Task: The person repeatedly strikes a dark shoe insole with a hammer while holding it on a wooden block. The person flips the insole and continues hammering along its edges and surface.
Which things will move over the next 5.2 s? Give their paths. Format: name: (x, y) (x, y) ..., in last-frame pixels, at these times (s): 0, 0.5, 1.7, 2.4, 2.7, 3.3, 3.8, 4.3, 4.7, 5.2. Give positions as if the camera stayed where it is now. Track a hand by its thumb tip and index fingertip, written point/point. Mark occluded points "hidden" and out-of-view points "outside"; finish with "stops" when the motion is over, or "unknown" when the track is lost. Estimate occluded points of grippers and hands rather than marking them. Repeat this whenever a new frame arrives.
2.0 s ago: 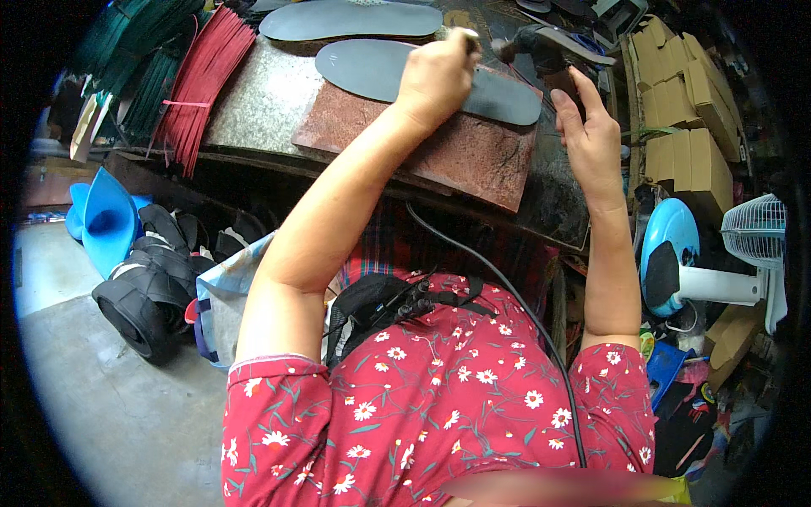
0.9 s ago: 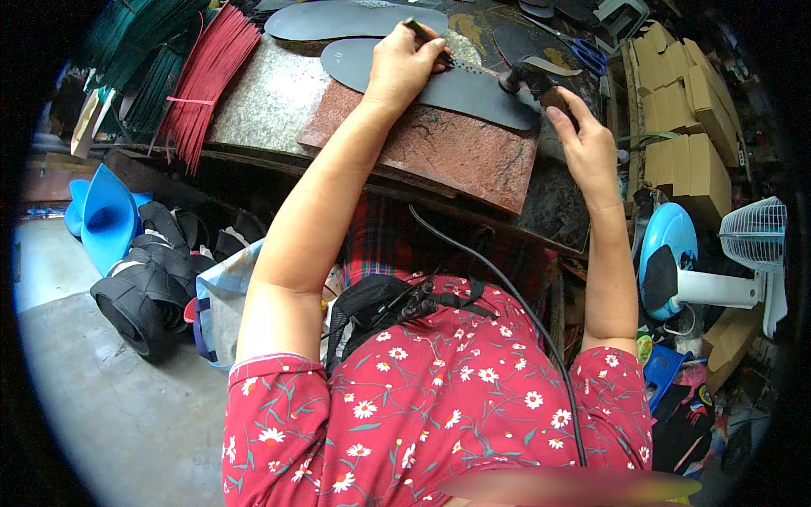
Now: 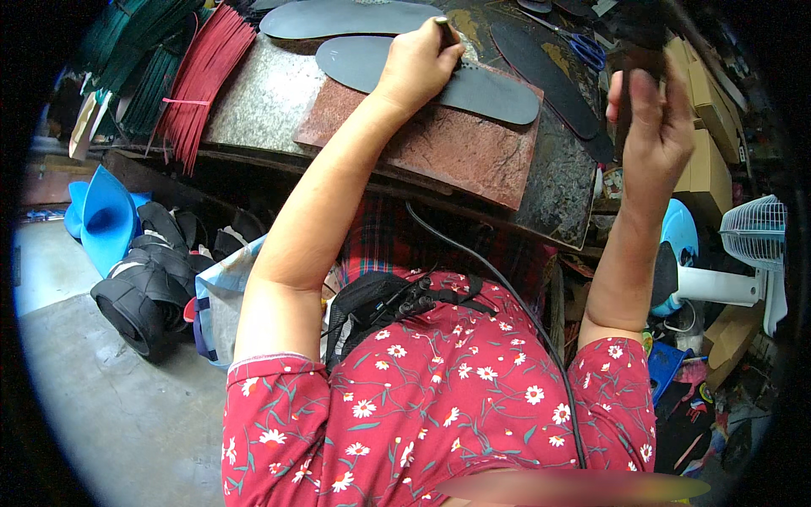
claw hammer with wooden handle: (637, 57) (542, 83) (537, 54) (638, 46) (574, 113) hidden hidden (572, 168) stops
metal hole punch: (446, 33) (415, 34) (468, 37) (452, 37) (400, 26) (387, 19) (373, 17) (393, 16) (374, 25) (274, 36)
dark gray shoe insole: (426, 79) (426, 79) (426, 79) (426, 79) (426, 79) (422, 72) (338, 3) (349, 7) stops
dark gray shoe insole: (542, 76) (542, 76) (542, 76) (542, 76) (542, 76) (542, 76) (542, 76) (542, 76) (544, 62) (490, 25)
left hand: (462, 45)/(447, 32) (427, 32)/(420, 31) (466, 50)/(454, 37) (460, 48)/(445, 37) (414, 21)/(410, 21) (409, 16)/(398, 18) (395, 11)/(381, 12) (416, 17)/(403, 16) (392, 24)/(384, 24) (287, 18)/(285, 19)
right hand: (621, 74)/(624, 43) (547, 103)/(555, 85) (547, 74)/(554, 50) (585, 61)/(594, 23) (572, 137)/(584, 116) (487, 104)/(480, 67) (398, 22)/(385, 3) (567, 124)/(572, 92) (562, 111)/(568, 89) (531, 98)/(527, 70)

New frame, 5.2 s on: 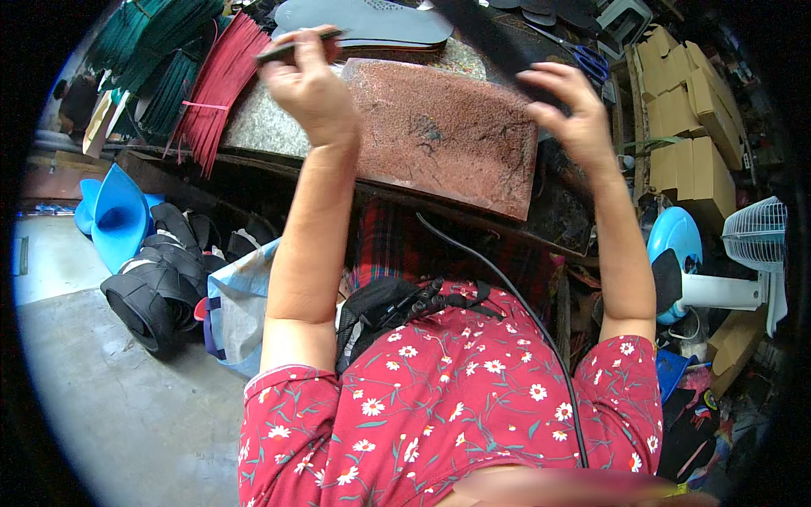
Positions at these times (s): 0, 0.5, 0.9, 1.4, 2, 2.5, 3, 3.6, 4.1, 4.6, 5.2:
claw hammer with wooden handle: (566, 184) (566, 184) (566, 184) (580, 128) (544, 34) (522, 91) (523, 65) (573, 54) (588, 64) (555, 94) (563, 98)
metal hole punch: (294, 47) (373, 61) (373, 47) (418, 62) (399, 53) (401, 51) (449, 48) (467, 49) (441, 54) (446, 56) (457, 58)
dark gray shoe insole: (494, 42) (433, 95) stops
left hand: (307, 31)/(305, 32) (384, 54)/(381, 55) (395, 44)/(389, 44) (432, 57)/(426, 57) (420, 53)/(410, 50) (419, 49)/(414, 50) (449, 56)/(436, 49) (466, 64)/(456, 56) (462, 59)/(447, 52) (460, 59)/(450, 56) (469, 60)/(461, 58)
right hand: (534, 110)/(531, 83) (493, 127)/(480, 101) (551, 165)/(559, 130) (580, 152)/(582, 133) (560, 77)/(560, 44) (527, 102)/(533, 84) (531, 85)/(539, 60) (556, 79)/(563, 42) (590, 93)/(597, 62) (562, 114)/(569, 92) (569, 118)/(577, 97)

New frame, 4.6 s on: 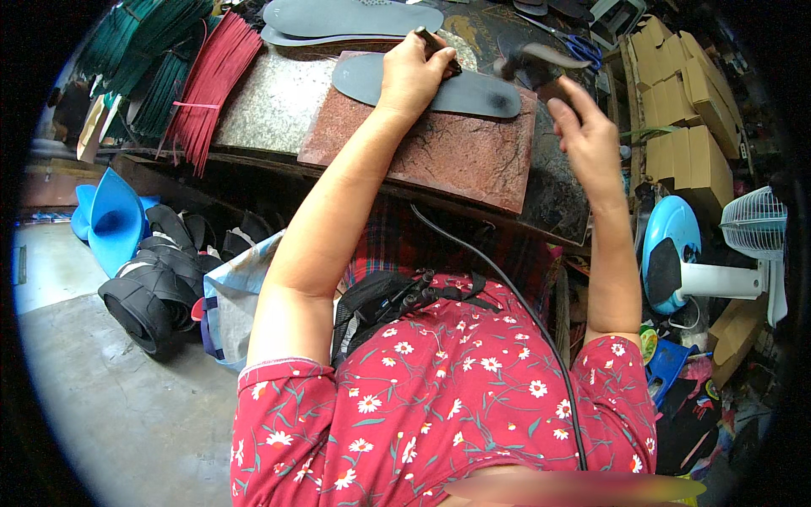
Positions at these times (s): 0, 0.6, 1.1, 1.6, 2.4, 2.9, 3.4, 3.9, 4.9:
claw hammer with wooden handle: (545, 79) (553, 83) (537, 95) (537, 82) (551, 54) (541, 87) (529, 89) (597, 53) (540, 95)
metal hole punch: (436, 47) (447, 49) (445, 48) (399, 45) (414, 43) (418, 44) (424, 46) (468, 51) (402, 26)
left hand: (451, 50)/(441, 47) (459, 51)/(451, 49) (458, 43)/(449, 41) (415, 47)/(408, 48) (431, 48)/(420, 42) (434, 43)/(424, 41) (440, 46)/(434, 43) (475, 65)/(460, 50) (426, 29)/(420, 29)
right hand: (555, 102)/(562, 80) (563, 106)/(570, 85) (545, 112)/(555, 94) (552, 103)/(557, 84) (562, 83)/(569, 55) (547, 105)/(555, 90) (537, 102)/(540, 86) (571, 84)/(577, 52) (546, 114)/(553, 98)

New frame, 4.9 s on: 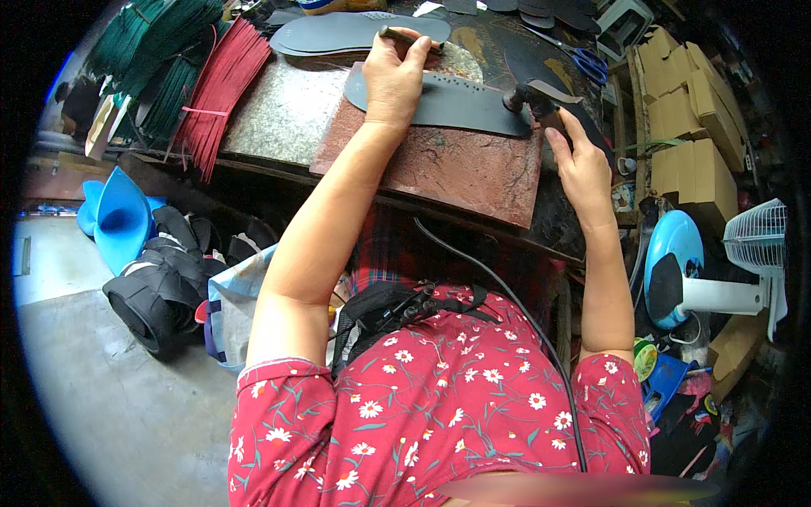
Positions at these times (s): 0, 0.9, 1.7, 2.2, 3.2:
metal hole punch: (409, 39) (420, 60) (433, 61) (439, 60) (418, 56)
left hand: (433, 42)/(427, 42) (436, 56)/(429, 56) (448, 62)/(440, 60) (455, 61)/(448, 59) (431, 57)/(425, 56)
right hand: (551, 130)/(559, 113) (542, 110)/(550, 91) (547, 118)/(555, 104) (550, 115)/(560, 97) (550, 126)/(559, 111)

